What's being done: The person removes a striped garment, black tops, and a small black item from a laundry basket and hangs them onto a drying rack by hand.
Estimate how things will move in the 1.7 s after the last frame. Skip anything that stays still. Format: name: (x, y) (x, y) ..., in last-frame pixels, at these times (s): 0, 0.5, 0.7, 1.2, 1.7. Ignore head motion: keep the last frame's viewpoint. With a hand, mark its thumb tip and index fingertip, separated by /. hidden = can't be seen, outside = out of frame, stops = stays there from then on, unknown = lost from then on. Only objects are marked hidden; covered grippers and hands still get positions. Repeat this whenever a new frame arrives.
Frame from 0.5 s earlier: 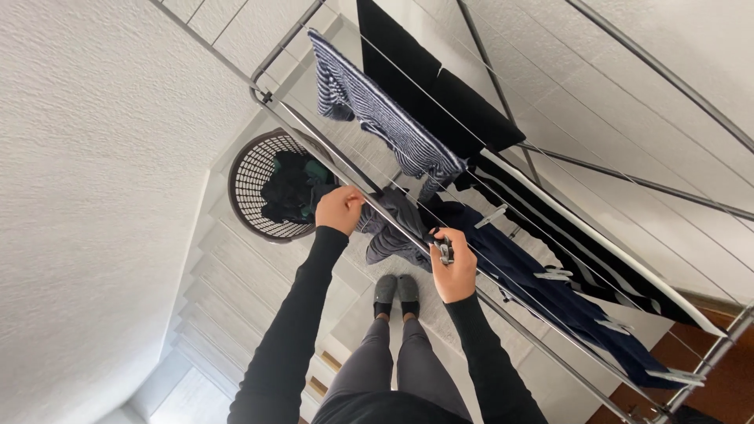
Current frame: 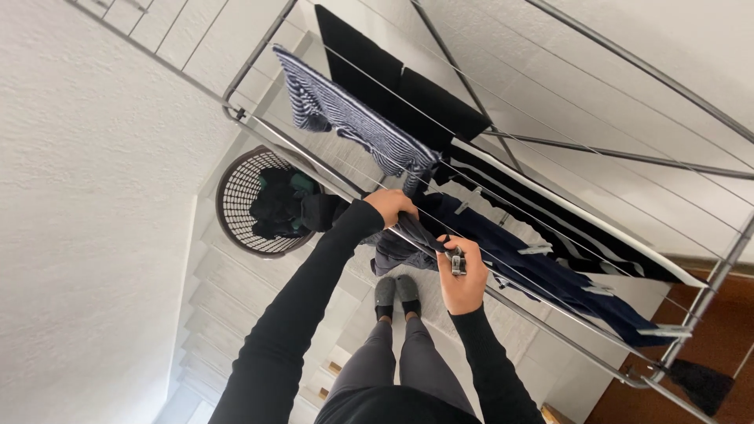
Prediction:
dark grey garment: (408, 238) (418, 246) (421, 246) (448, 255) (459, 258)
bunch of grey clothespins: (457, 263) (481, 286) (493, 296) (545, 322) (552, 315)
left hand: (398, 210)/(423, 219) (385, 213)/(402, 213) (381, 206)/(387, 210) (392, 221)/(394, 213) (401, 202)/(400, 200)
right hand: (444, 248)/(448, 245) (463, 266)/(472, 269) (475, 273)/(484, 278) (522, 294)/(541, 305) (531, 302)/(548, 296)

